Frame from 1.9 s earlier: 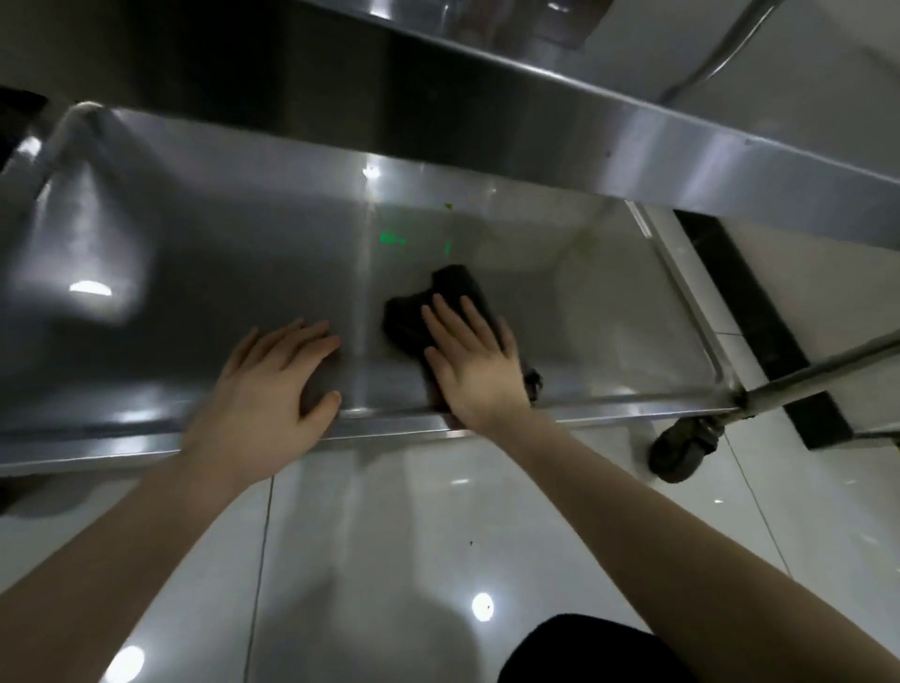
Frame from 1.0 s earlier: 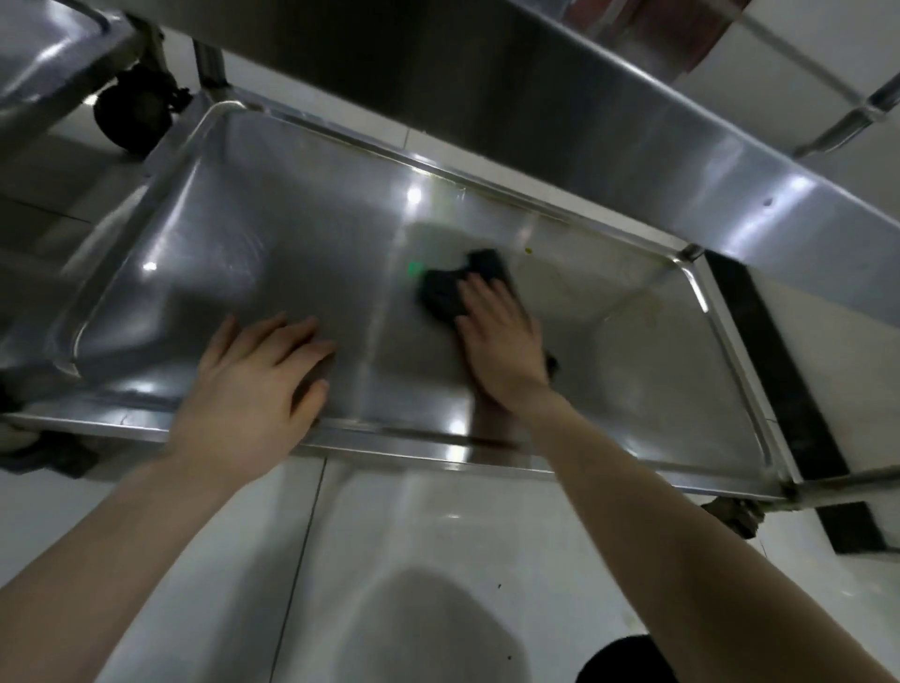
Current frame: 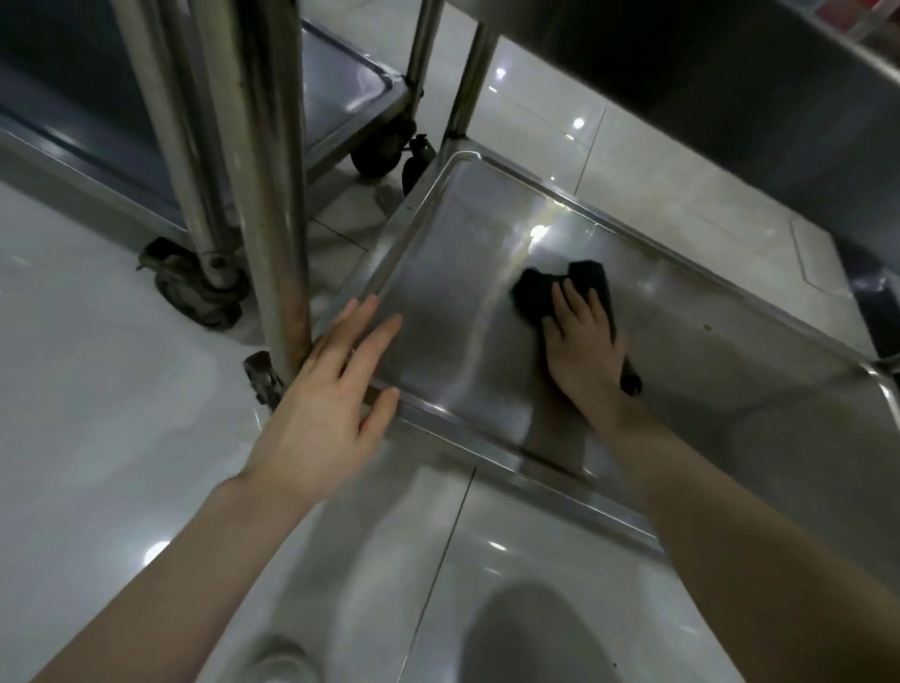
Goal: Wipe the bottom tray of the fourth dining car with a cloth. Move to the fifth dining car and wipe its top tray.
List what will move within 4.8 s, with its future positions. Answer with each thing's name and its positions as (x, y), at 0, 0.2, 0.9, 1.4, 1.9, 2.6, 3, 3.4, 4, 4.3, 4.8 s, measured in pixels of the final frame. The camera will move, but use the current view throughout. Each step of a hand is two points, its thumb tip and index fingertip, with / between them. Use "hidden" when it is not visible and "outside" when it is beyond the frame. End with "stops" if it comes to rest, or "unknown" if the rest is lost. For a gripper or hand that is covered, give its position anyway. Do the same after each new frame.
dark grey cloth: (574, 310) (421, 257) (433, 342) (541, 424) (765, 540) (872, 591) (760, 543) outside outside hidden hidden
left hand: (392, 381)/(392, 320) (393, 368)/(391, 304) (403, 366)/(393, 301) (495, 385)/(485, 340) (597, 445)/(585, 401) (670, 498)/(661, 461) (665, 501)/(657, 467) (670, 500)/(657, 465) (748, 568)/(732, 517) unknown
right hand: (549, 314)/(556, 281) (392, 272)/(393, 229) (409, 389)/(394, 340) (529, 472)/(513, 423) (748, 582)/(744, 528) (844, 625)/(856, 581) (747, 580)/(742, 534) outside outside unknown

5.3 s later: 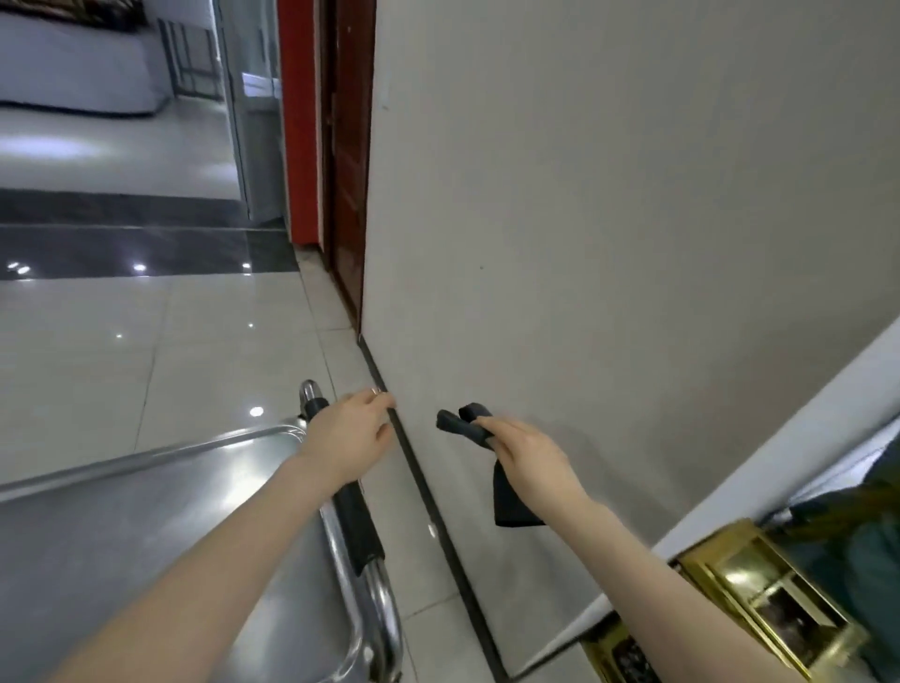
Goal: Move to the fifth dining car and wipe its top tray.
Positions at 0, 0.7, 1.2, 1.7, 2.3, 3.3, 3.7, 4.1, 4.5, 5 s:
dark grey cloth: (492, 453) (414, 286) (325, 223) (148, 205) outside (101, 407) (203, 505) (225, 587) (234, 601) (262, 604)
left hand: (386, 420)/(392, 399) (346, 286)/(342, 275) (266, 229)/(260, 222) (101, 236)/(84, 231) outside (198, 394)/(203, 412) (256, 472)/(267, 486) (272, 536)/(283, 545) (286, 553)/(294, 558) (288, 552)/(296, 560)
right hand: (499, 444)/(474, 424) (413, 275)/(395, 269) (322, 215)/(307, 212) (148, 196)/(123, 196) outside (102, 409)/(124, 416) (202, 507)/(220, 508) (209, 587)/(228, 585) (231, 594)/(243, 603) (258, 598)/(274, 604)

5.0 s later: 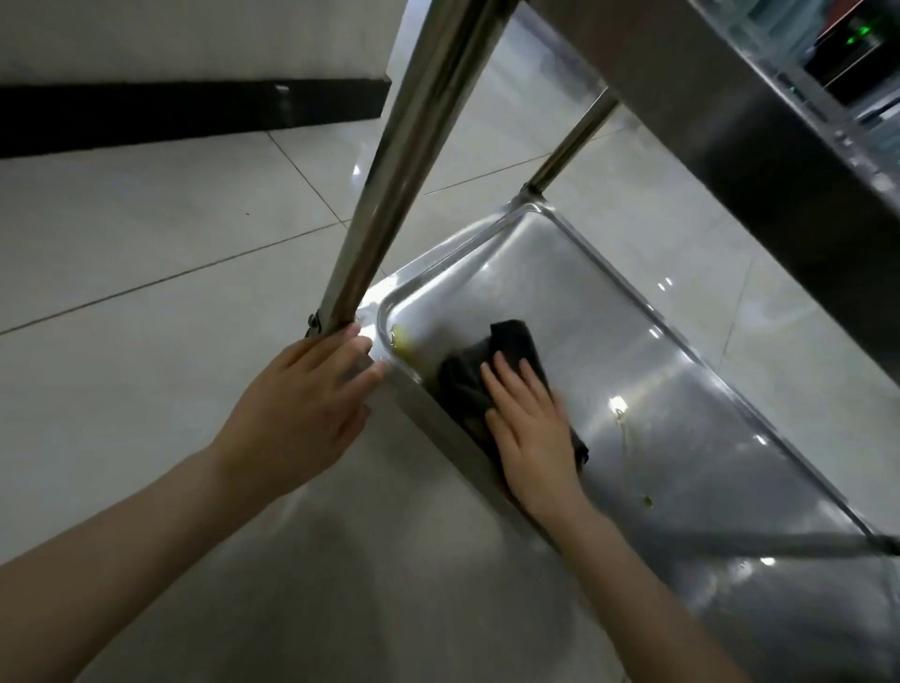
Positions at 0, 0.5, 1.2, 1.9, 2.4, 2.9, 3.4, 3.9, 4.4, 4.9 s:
dark grey cloth: (501, 383) (508, 304) (451, 293) (423, 313) (483, 274) (545, 432) (609, 532) (630, 505) (718, 520) (768, 630)
left hand: (360, 403)/(372, 369) (348, 402)/(376, 363) (320, 395)/(360, 355) (307, 405)/(343, 389) (339, 411)/(359, 376) (492, 403)/(512, 361) (507, 423)/(513, 368) (504, 422)/(513, 358) (593, 509)/(617, 459) (655, 577)/(668, 534)
right hand: (491, 404)/(485, 364) (494, 309)/(494, 279) (437, 312)/(433, 276) (403, 336)/(396, 295) (459, 272)/(469, 245) (535, 455)/(533, 408) (592, 571)/(582, 513) (610, 526)/(609, 477) (700, 508)/(707, 484) (755, 635)/(768, 595)

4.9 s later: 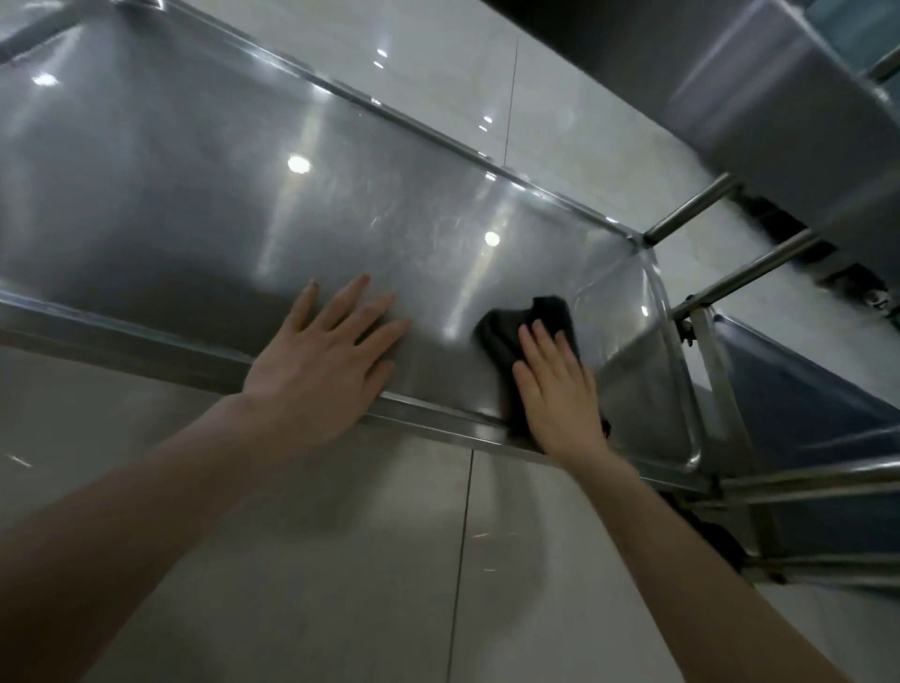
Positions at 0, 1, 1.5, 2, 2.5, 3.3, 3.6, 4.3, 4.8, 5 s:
dark grey cloth: (534, 349) (532, 335) (632, 331) (655, 376) (529, 271) (604, 294) (532, 254) (583, 343) (621, 373) (612, 402)
left hand: (392, 357)/(407, 311) (365, 322)/(371, 299) (480, 371)/(494, 330) (473, 373)/(476, 341) (448, 366)/(460, 343) (359, 328)/(376, 289) (359, 331)/(377, 291) (359, 334)/(367, 297) (291, 340)/(298, 294) (277, 348)/(288, 299)
right hand: (523, 359)/(530, 321) (513, 354)/(517, 318) (615, 333)/(627, 315) (643, 379)/(653, 353) (533, 281)/(527, 252) (588, 299)/(601, 281) (509, 255)/(526, 233) (552, 343)/(578, 323) (599, 378)/(620, 355) (589, 414)/(610, 389)

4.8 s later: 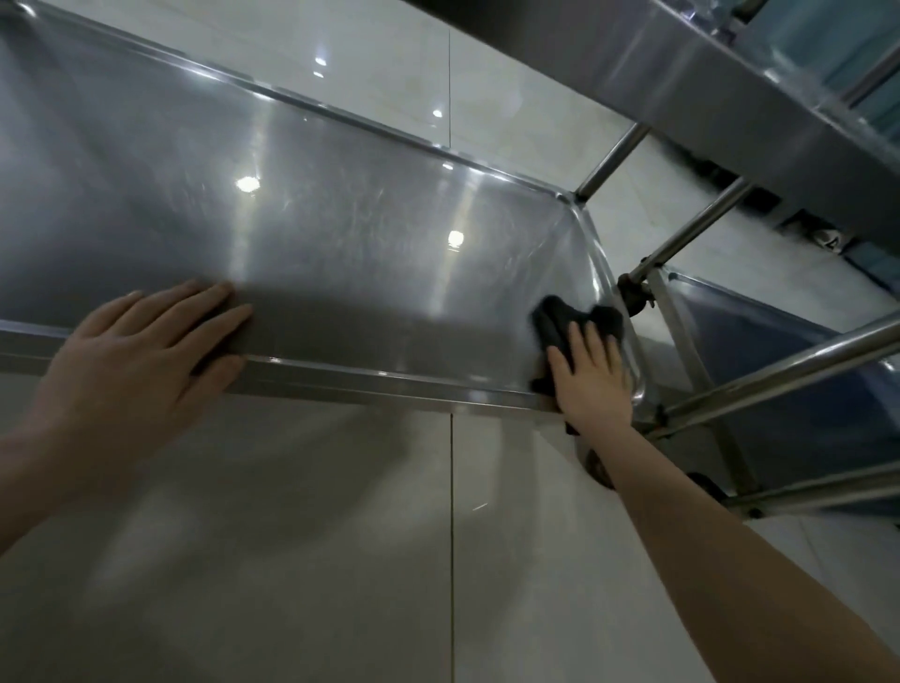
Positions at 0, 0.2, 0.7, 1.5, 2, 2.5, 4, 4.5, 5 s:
dark grey cloth: (579, 341) (572, 370) (612, 388) (494, 370) (214, 330) outside (218, 151) outside (102, 332)
left hand: (236, 354)/(240, 308) (221, 363)/(230, 314) (215, 366)/(230, 306) (95, 416)/(128, 346) outside outside outside outside (18, 370)/outside
right hand: (558, 349)/(577, 324) (552, 385)/(570, 358) (603, 404)/(612, 376) (471, 414)/(482, 374) (186, 380)/(185, 323) outside (192, 172)/(220, 139) outside (129, 383)/(92, 345)

